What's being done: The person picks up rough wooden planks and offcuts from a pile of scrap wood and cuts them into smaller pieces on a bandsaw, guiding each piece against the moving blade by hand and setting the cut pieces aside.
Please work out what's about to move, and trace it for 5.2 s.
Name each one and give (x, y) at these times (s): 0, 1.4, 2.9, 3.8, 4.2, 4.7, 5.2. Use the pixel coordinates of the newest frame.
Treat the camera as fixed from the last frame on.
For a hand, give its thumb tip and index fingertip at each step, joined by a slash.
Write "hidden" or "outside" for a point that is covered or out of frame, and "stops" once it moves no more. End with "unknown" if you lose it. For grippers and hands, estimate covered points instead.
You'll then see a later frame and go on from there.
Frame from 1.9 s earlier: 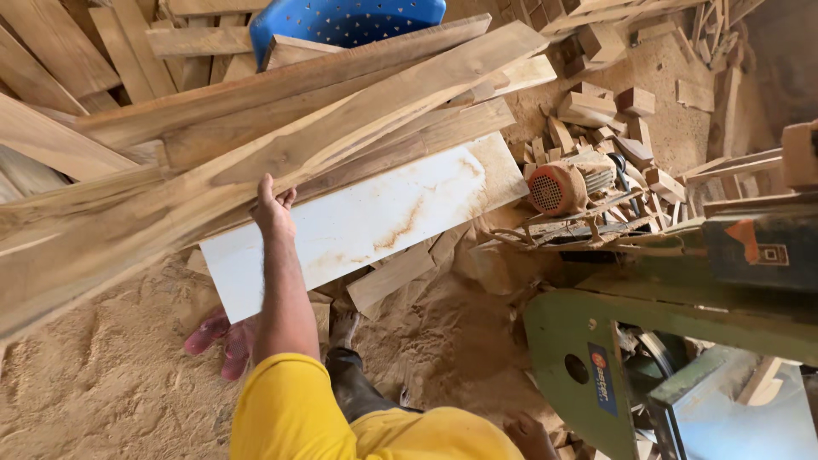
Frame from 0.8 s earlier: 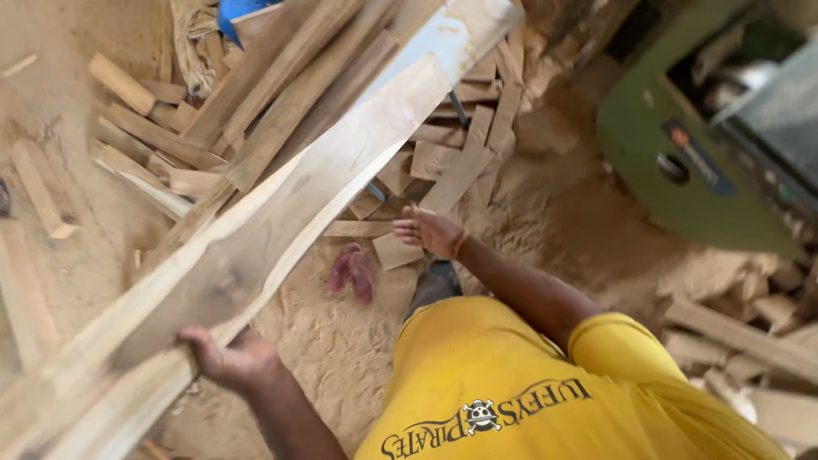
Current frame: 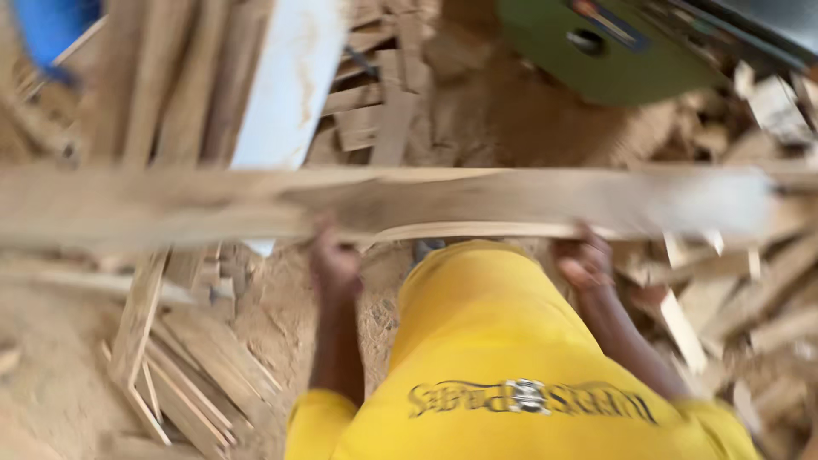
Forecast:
long wooden plank with dark grain: (364, 204) (745, 276) outside outside outside outside outside
left hand: (330, 218)/(332, 203) (682, 232)/(661, 230) (678, 49)/outside (688, 41)/outside (688, 36)/outside (692, 36)/outside (693, 30)/outside
right hand: (589, 217)/(577, 216) outside outside outside outside outside outside

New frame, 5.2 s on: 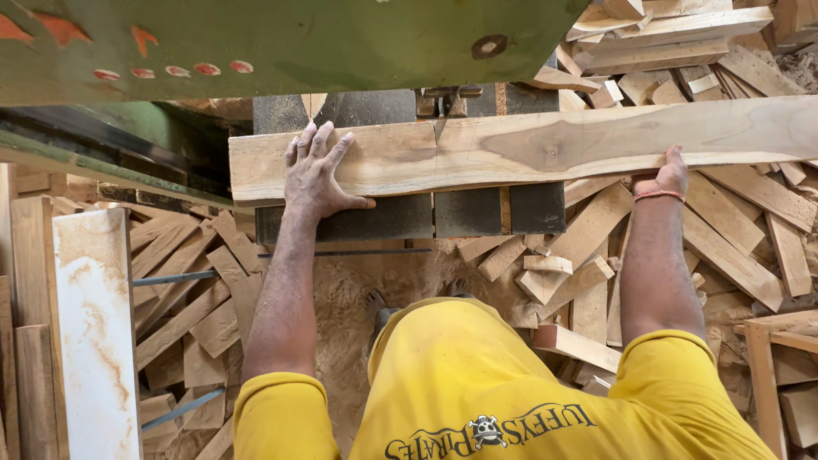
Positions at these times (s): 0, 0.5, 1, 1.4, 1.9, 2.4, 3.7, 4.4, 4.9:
long wooden plank with dark grain: (550, 144) (546, 140) (544, 126) (544, 113) (547, 106) (552, 96) (537, 57) (626, 185) (600, 310)
short wooden board piece: hidden hidden hidden hidden hidden hidden hidden (334, 131) (268, 95)
left hand: (370, 214)/(348, 138) (372, 215)/(346, 139) (375, 209)/(347, 134) (381, 206)/(347, 133) (388, 210)/(351, 140) (398, 208)/(356, 140) (400, 180)/(347, 115) (380, 162)/(333, 97) (338, 47)/(281, 10)
right hand: (685, 130)/(667, 120) (685, 120)/(670, 111) (669, 107)/(659, 97) (662, 84)/(646, 78) (660, 61)/(642, 56) (664, 44)/(645, 39) outside (661, 180)/(641, 166) (637, 332)/(623, 323)

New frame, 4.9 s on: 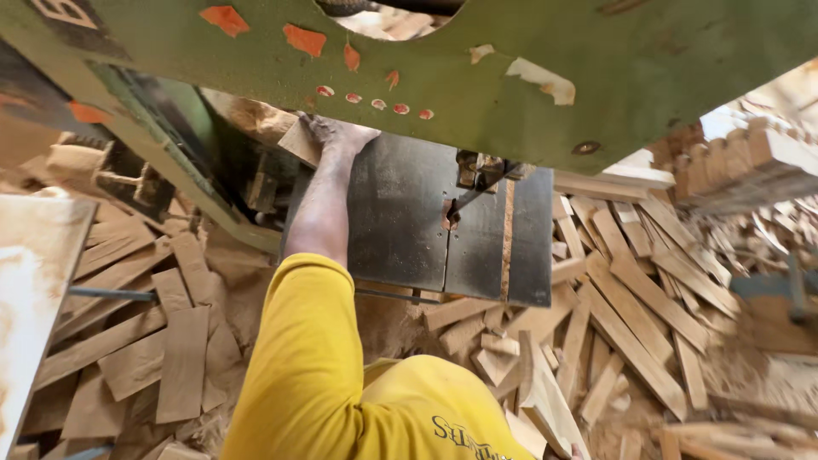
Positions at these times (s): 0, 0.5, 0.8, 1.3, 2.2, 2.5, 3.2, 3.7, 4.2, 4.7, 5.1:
long wooden plank with dark grain: (547, 396) (542, 438) (544, 439) (497, 402) outside outside outside outside outside stops
short wooden board piece: (304, 141) (351, 177) (354, 184) (314, 227) (257, 210) (260, 215) (332, 267) (406, 292) (446, 275) (447, 255) (451, 248)
left hand: (379, 121)/(339, 81) (361, 233)/(313, 166) (343, 262)/(298, 197) (284, 310)/(252, 267) (239, 290)/(193, 230) (240, 292)/(185, 234) (281, 342)/(262, 273) (339, 348)/(350, 280) (390, 326)/(394, 259) (391, 308)/(388, 249) (393, 301)/(388, 246)
right hand: (579, 422)/(566, 412) outside outside/(551, 456) (511, 436)/(507, 422) outside outside outside outside (479, 337)/(511, 309) (487, 285)/(507, 263) (489, 274)/(512, 252)

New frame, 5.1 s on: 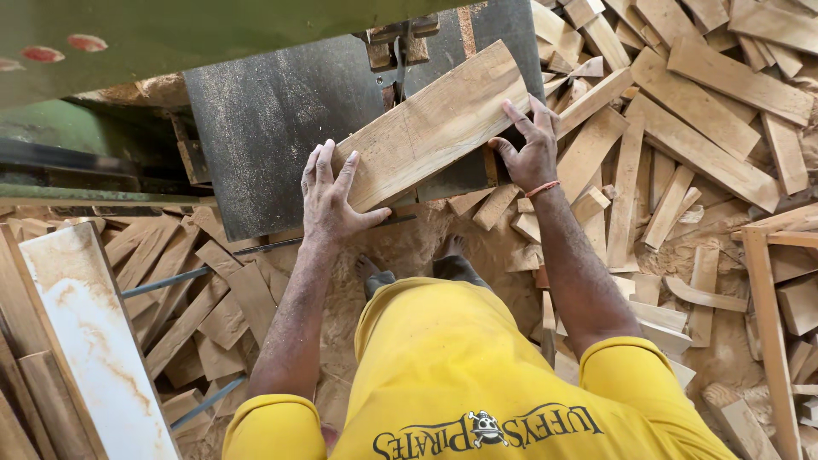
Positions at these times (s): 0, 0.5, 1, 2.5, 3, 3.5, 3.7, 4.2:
short wooden board piece: (428, 128) (427, 125) (427, 120) (417, 94) (410, 81) (386, 75) (327, 79) (322, 117)
left hand: (385, 213)/(354, 156) (387, 216)/(355, 157) (389, 212)/(354, 152) (375, 182)/(343, 120) (371, 166)/(338, 106) (363, 144)/(331, 82) (349, 112)/(303, 59) (340, 163)/(296, 114)
right hand: (485, 141)/(507, 101) (484, 142)/(509, 103) (484, 133)/(509, 96) (473, 109)/(494, 68) (470, 95)/(491, 53) (464, 70)/(484, 30) (462, 61)/(480, 22) (453, 70)/outside

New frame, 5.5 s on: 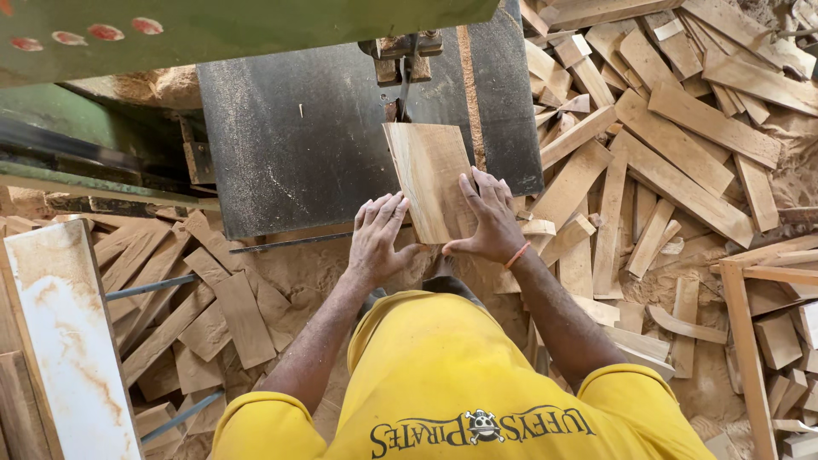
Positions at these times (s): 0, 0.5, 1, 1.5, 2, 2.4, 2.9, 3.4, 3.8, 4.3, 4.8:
short wooden board piece: (432, 179) (430, 176) (430, 170) (429, 163) (428, 156) (427, 149) (426, 140) (428, 142) (424, 135) (422, 122) (423, 113)
left hand: (416, 247)/(401, 199) (414, 241)/(401, 194) (412, 238)/(400, 190) (418, 231)/(401, 182) (420, 222)/(402, 177) (419, 216)/(404, 172) (424, 209)/(404, 167) (422, 220)/(407, 171) (429, 221)/(409, 165) (438, 221)/(408, 154) (440, 209)/(406, 142)
right hand: (444, 255)/(463, 175) (439, 247)/(463, 171) (438, 243)/(463, 165) (440, 234)/(462, 156) (435, 230)/(451, 172) (418, 222)/(454, 166) (421, 212)/(456, 157) (425, 211)/(458, 158) (428, 203)/(456, 149) (430, 189)/(454, 137) (428, 178)/(450, 124)

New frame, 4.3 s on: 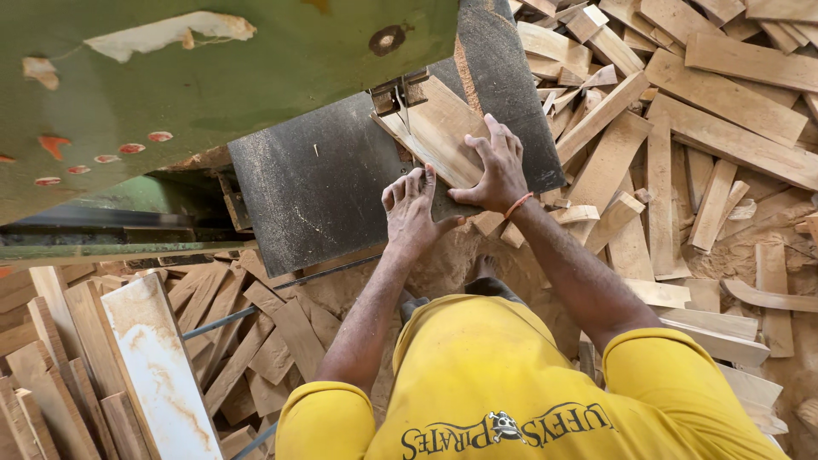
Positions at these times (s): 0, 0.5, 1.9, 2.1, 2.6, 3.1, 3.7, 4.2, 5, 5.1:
short wooden board piece: (435, 132) (434, 123) (452, 146) (450, 142) (449, 137) (446, 134) (451, 132) (451, 125) (445, 118) (446, 121)
left hand: (466, 226)/(426, 165) (466, 214)/(423, 154) (434, 199)/(415, 180) (434, 196)/(415, 176) (430, 191)/(412, 171) (429, 186)/(412, 167) (428, 183)/(412, 165) (429, 173)/(412, 157) (433, 169)/(411, 153) (434, 175)/(414, 157)
right hand: (453, 195)/(469, 140) (450, 184)/(463, 128) (452, 213)/(471, 172) (451, 210)/(469, 169) (447, 206)/(466, 164) (447, 199)/(464, 158) (449, 199)/(466, 159) (450, 188)/(466, 148) (455, 178)/(466, 139) (457, 181)/(467, 146)

